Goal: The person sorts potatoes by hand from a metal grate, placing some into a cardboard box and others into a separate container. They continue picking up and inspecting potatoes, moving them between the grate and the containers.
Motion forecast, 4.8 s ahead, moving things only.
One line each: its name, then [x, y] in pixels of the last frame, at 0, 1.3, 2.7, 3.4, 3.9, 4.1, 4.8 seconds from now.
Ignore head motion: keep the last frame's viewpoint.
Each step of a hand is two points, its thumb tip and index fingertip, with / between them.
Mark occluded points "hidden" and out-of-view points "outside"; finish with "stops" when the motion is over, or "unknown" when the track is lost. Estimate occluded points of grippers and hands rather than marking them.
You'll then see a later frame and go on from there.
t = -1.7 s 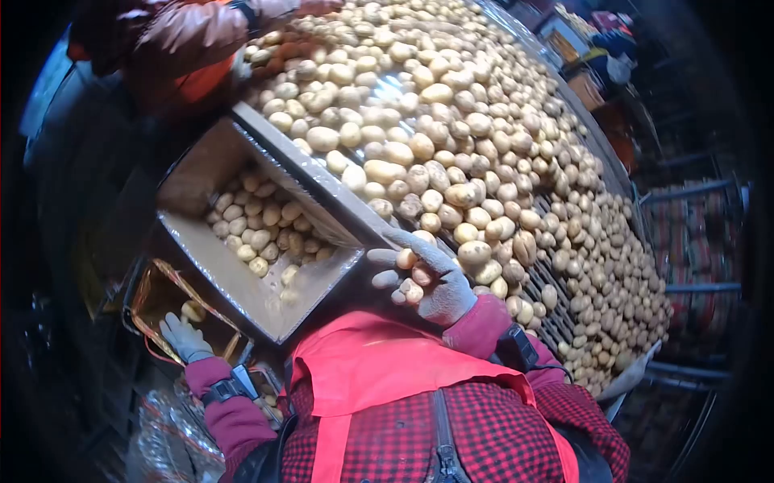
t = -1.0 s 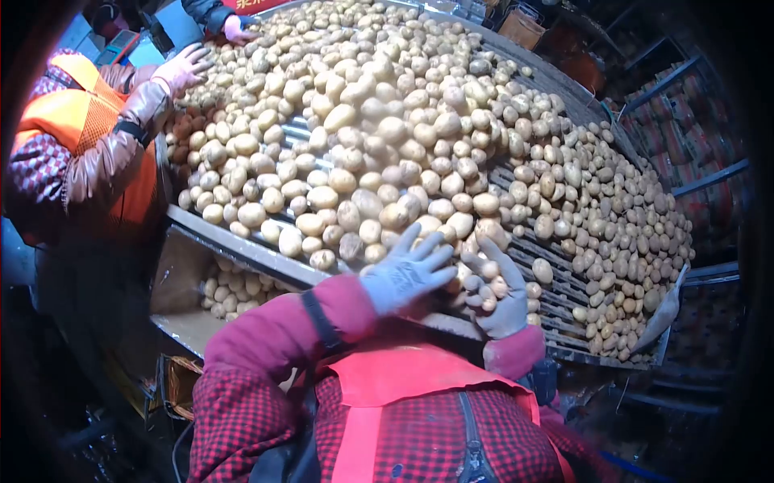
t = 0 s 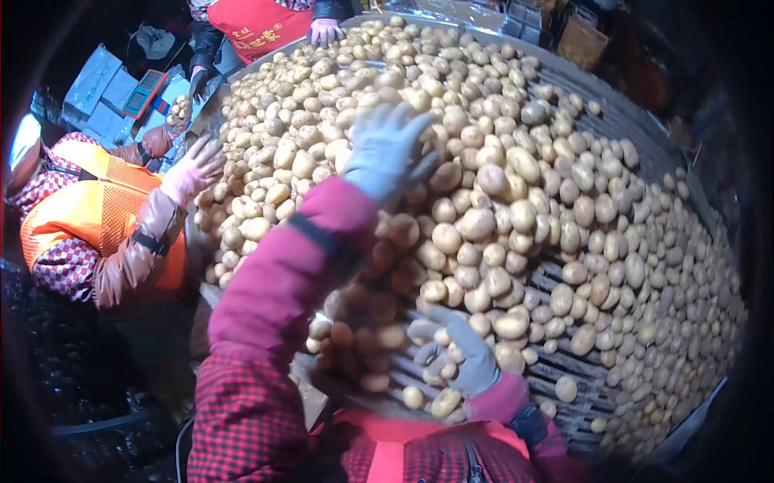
handful of small potatoes: [449, 354] [441, 353] [436, 355] [435, 352] [433, 351] [434, 350] [459, 373]
tan oval potato: hidden hidden hidden hidden [249, 351] [240, 372] hidden
left hand: [423, 157]/[424, 120] [331, 270]/[328, 239] [273, 332]/[266, 310] [327, 272]/[327, 245] [226, 349]/[244, 324] [217, 367]/[235, 348] [353, 301]/[339, 273]
right hand: [446, 322]/[429, 313] [442, 322]/[418, 311] [431, 338]/[420, 309] [434, 331]/[414, 311] [429, 332]/[418, 308] [425, 333]/[415, 308] [456, 357]/[443, 327]

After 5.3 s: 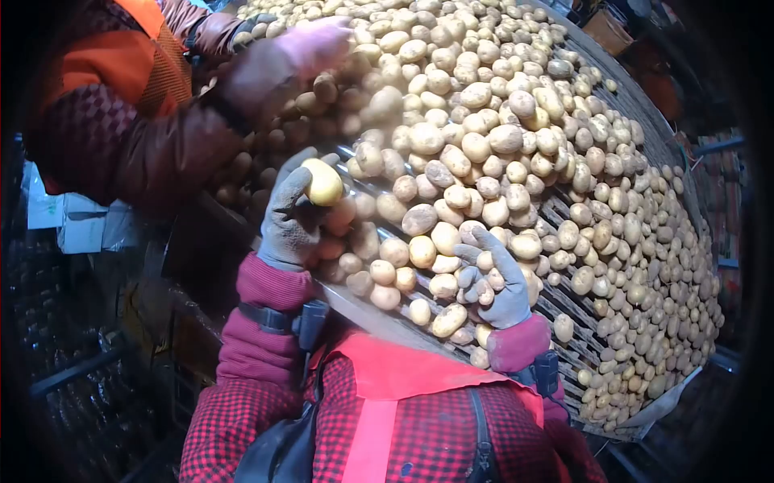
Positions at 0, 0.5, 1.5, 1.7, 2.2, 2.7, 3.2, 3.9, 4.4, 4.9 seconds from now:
handful of small potatoes: [487, 278] [485, 278] [469, 294] [493, 305] [534, 310] [538, 286] [535, 293] [534, 292] [531, 295] [527, 295]
smooth yellow potato: [321, 182] [289, 222] hidden hidden hidden hidden hidden hidden hidden hidden
left hand: [320, 188]/[315, 148] [282, 230]/[272, 204] [139, 310]/[128, 302] [261, 254]/[255, 223] [502, 193]/[527, 163] [430, 173]/[443, 148] [406, 168]/[412, 153] [426, 149]/[435, 128] [421, 156]/[425, 137] [422, 185]/[425, 170]
right hand: [490, 257]/[475, 230] [492, 257]/[478, 231] [474, 276]/[466, 243] [495, 295]/[497, 257] [545, 290]/[540, 261] [535, 279]/[537, 239] [546, 274]/[536, 244] [539, 280]/[534, 245] [544, 280]/[532, 246] [540, 274]/[533, 244]

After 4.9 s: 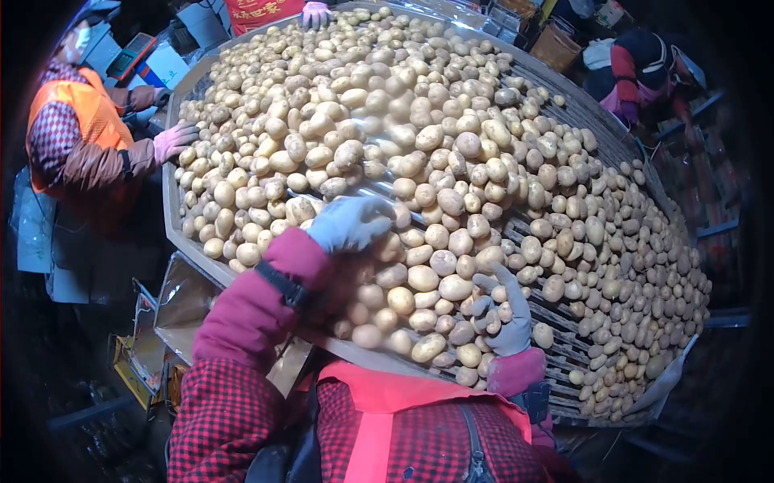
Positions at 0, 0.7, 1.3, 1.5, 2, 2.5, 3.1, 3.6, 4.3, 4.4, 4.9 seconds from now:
handful of small potatoes: [496, 309] [490, 308] [399, 298] [382, 300] [376, 299] [370, 295] [438, 314] [527, 361] [521, 360] [526, 364] [526, 366]
round yellow potato: hidden [244, 294] [216, 423] [234, 427] [212, 414] [220, 459] hidden hidden hidden hidden hidden
left hand: [387, 227]/[388, 213] [254, 296]/[228, 269] [215, 419]/[207, 418] [235, 423]/[221, 424] [205, 411]/[200, 408] [220, 455]/[214, 455] [183, 353]/[167, 342] [371, 271]/[386, 253] [438, 316]/[441, 309] [422, 313]/[432, 303] [390, 313]/[404, 301]
right hand: [504, 288]/[494, 264] [489, 295]/[492, 261] [387, 295]/[380, 262] [370, 300]/[362, 267] [366, 271]/[353, 260] [356, 275]/[347, 257] [434, 305]/[427, 269] [539, 345]/[533, 322] [538, 342]/[528, 322] [542, 347]/[532, 327] [538, 352]/[530, 329]

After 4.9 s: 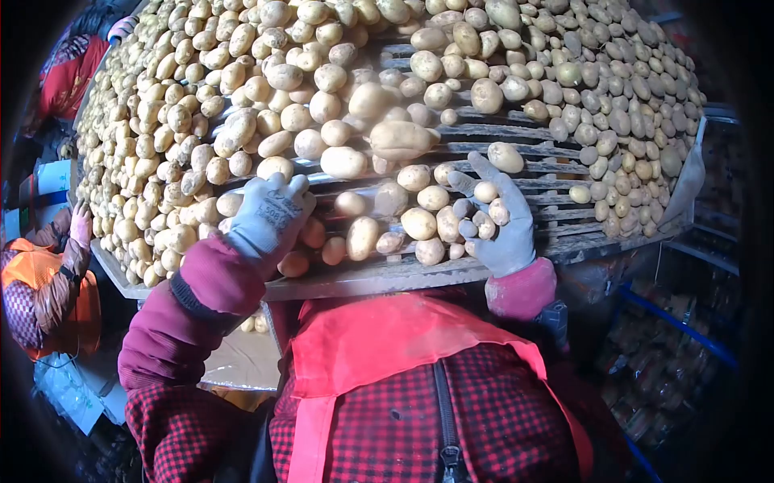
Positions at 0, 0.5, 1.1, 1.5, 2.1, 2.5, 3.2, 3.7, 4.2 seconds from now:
handful of small potatoes: [487, 209] [480, 135] [441, 216] [473, 200] [384, 181] [260, 140] [274, 113] [267, 110] [263, 109]
large oblong brown potato: [402, 140] [422, 105] [419, 91] stops
left hand: [293, 228]/[302, 206] [293, 219]/[296, 207] [315, 212]/[316, 190] [388, 257]/[388, 222] [333, 210]/[316, 161] [249, 148]/[239, 99] [173, 133]/[166, 126] [167, 129]/[168, 100] [180, 117]/[197, 82]
right hand: [493, 183]/[468, 158] [469, 114]/[444, 88] [432, 207]/[405, 168] [494, 160]/[447, 145] [404, 137]/[362, 141] [256, 96]/[232, 138] [294, 65]/[255, 84] [281, 73]/[246, 86] [275, 69]/[245, 86]

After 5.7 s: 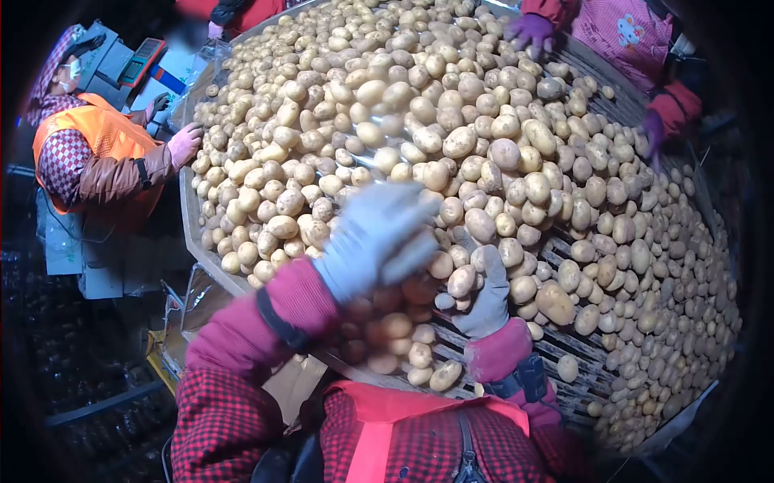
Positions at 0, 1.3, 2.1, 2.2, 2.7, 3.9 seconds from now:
left hand: [423, 239]/[430, 201] [344, 166]/[352, 157] [488, 268]/[512, 239] [496, 216]/[510, 182] [446, 150]/[446, 130] [415, 107]/[414, 95]
right hand: [496, 248]/[451, 234] [486, 245]/[447, 237] [485, 266]/[466, 253] [497, 258]/[472, 251] [497, 257]/[452, 249] [495, 252]/[446, 247]

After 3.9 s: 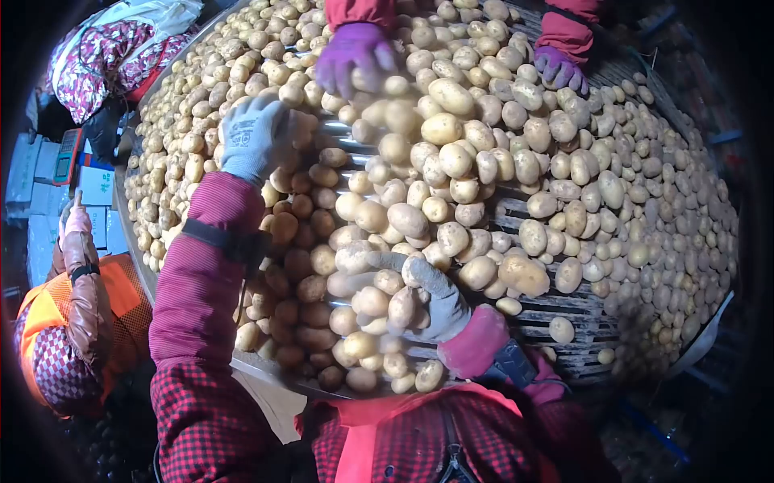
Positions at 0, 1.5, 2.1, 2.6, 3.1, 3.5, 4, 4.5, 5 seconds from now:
handful of small potatoes: [388, 299] [421, 320] [465, 326] [461, 316] [462, 320] [492, 326] [490, 306] [490, 306] [478, 299]
left hand: [297, 119]/[294, 106] [415, 342]/[432, 290] [496, 195]/[519, 175] [422, 190]/[424, 169] [345, 249]/[350, 231] [484, 222]/[488, 202] [385, 315]/[390, 290] [453, 168]/[473, 137] [406, 124]/[408, 109]
right hand: [420, 256]/[368, 262] [425, 308]/[399, 282] [506, 292]/[458, 289] [501, 291]/[458, 282] [505, 289]/[464, 286] [539, 294]/[489, 284] [534, 283]/[494, 275] [531, 291]/[503, 269] [513, 284]/[485, 279]

